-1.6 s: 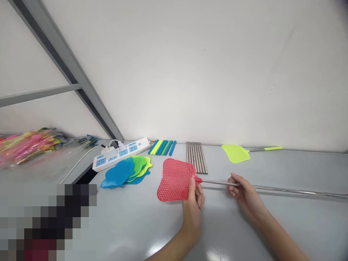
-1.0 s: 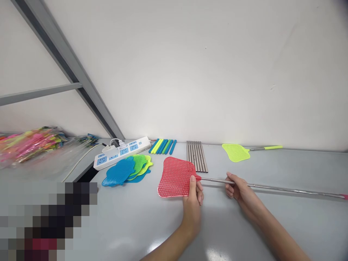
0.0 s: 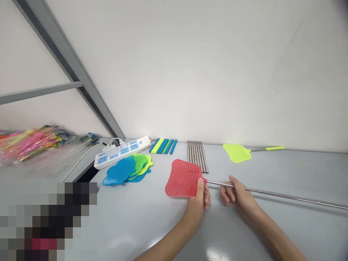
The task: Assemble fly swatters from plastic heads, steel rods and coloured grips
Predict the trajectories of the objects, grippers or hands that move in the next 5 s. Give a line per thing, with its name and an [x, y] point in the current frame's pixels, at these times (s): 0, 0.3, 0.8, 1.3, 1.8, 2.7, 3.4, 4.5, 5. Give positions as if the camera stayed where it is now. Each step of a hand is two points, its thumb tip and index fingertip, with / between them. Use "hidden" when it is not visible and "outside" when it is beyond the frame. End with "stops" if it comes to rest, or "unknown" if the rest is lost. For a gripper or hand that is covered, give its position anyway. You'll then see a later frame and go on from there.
red fly swatter with telescopic steel rod: [246, 188] [245, 188] [244, 187] [227, 179] [229, 181] [235, 186] [236, 186] [230, 190] [226, 192]
left hand: [200, 179]/[209, 191] [201, 179]/[210, 192] [201, 180]/[212, 198] [178, 171]/[190, 174] [183, 172]/[191, 181] [188, 177]/[193, 181] [190, 177]/[198, 181] [195, 178]/[202, 190] [183, 181]/[200, 188]
right hand: [228, 175]/[235, 199] [229, 176]/[236, 200] [229, 174]/[232, 196] [238, 171]/[247, 188] [239, 171]/[247, 193] [232, 176]/[239, 202] [229, 175]/[232, 199] [219, 183]/[229, 200] [219, 185]/[225, 201]

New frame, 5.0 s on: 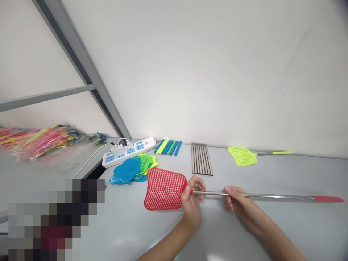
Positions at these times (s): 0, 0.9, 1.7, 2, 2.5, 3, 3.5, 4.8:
red fly swatter with telescopic steel rod: [231, 194] [242, 190] [243, 191] [243, 192] [244, 193] [243, 194] [245, 196] [238, 194]
left hand: [188, 182]/[205, 189] [201, 175]/[206, 200] [203, 181]/[215, 210] [203, 181]/[215, 210] [206, 182]/[216, 211] [207, 184]/[218, 213] [207, 186]/[218, 216] [194, 175]/[210, 196]
right hand: [224, 187]/[230, 203] [240, 177]/[246, 202] [238, 178]/[247, 203] [237, 179]/[246, 203] [236, 180]/[244, 205] [236, 181]/[241, 206] [234, 182]/[238, 207] [226, 182]/[224, 199]

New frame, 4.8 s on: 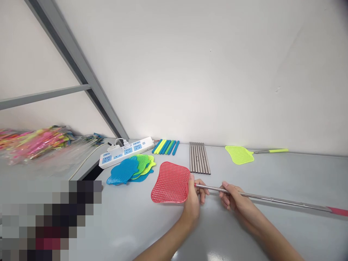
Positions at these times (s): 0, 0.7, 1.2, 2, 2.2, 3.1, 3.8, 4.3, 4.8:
red fly swatter with telescopic steel rod: [235, 193] [235, 192] [235, 191] [231, 189] [233, 190] [229, 181] [234, 184] [233, 185] [231, 185]
left hand: [191, 175]/[207, 195] [190, 175]/[206, 194] [190, 175]/[204, 191] [186, 173]/[199, 186] [191, 171]/[200, 187] [191, 170]/[201, 185] [196, 171]/[208, 190] [195, 172]/[209, 190] [192, 173]/[205, 189]
right hand: [223, 181]/[221, 198] [226, 180]/[224, 199] [228, 180]/[223, 197] [223, 178]/[219, 190] [224, 178]/[222, 195] [215, 172]/[217, 190] [217, 173]/[219, 193] [213, 174]/[217, 195] [217, 174]/[219, 193]

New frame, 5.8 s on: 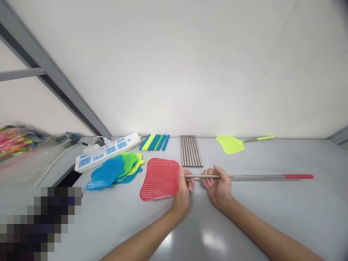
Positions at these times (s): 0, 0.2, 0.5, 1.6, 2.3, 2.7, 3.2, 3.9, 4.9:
left hand: [182, 168]/[191, 181] [183, 167]/[189, 180] [184, 167]/[189, 180] [185, 168]/[196, 187] [186, 168]/[193, 189] [185, 167]/[190, 188] [187, 168]/[186, 187] [186, 169]/[187, 188] [186, 169]/[190, 189]

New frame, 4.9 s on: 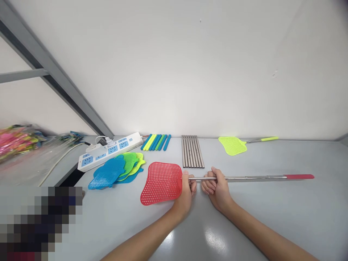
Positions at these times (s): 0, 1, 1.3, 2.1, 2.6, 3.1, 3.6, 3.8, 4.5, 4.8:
red fly swatter with telescopic steel rod: [223, 178] [225, 179] [226, 181] [225, 182] [225, 181] [223, 181] [223, 184] [224, 184] stops
left hand: [187, 170]/[191, 190] [192, 171]/[192, 191] [192, 174]/[195, 195] [189, 170]/[191, 189] [175, 169]/[181, 185] [175, 167]/[183, 178] [180, 170]/[188, 182] [181, 171]/[189, 186] [181, 173]/[193, 192] [184, 176]/[197, 195]
right hand: [211, 168]/[217, 186] [213, 168]/[218, 186] [212, 169]/[217, 189] [208, 170]/[212, 190] [207, 170]/[215, 190] [219, 169]/[220, 189] [220, 172]/[222, 194] [219, 171]/[222, 194] [218, 171]/[220, 195] [217, 171]/[220, 196]

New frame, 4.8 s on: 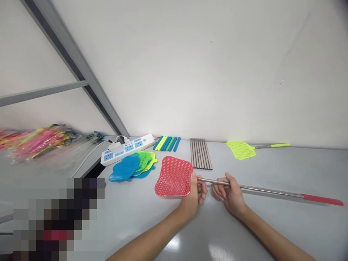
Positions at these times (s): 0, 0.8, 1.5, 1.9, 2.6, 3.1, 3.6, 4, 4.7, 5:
left hand: [194, 173]/[206, 192] [196, 174]/[206, 194] [198, 176]/[205, 199] [197, 174]/[205, 196] [192, 170]/[199, 177] [185, 169]/[189, 186] [192, 170]/[195, 183] [197, 170]/[197, 186] [189, 169]/[195, 174] [189, 169]/[193, 179]
right hand: [225, 172]/[227, 195] [224, 173]/[225, 197] [221, 174]/[223, 199] [219, 173]/[222, 198] [215, 172]/[221, 192] [221, 171]/[223, 192] [218, 172]/[219, 196] [215, 172]/[213, 195] [214, 172]/[210, 194] [214, 171]/[211, 193]

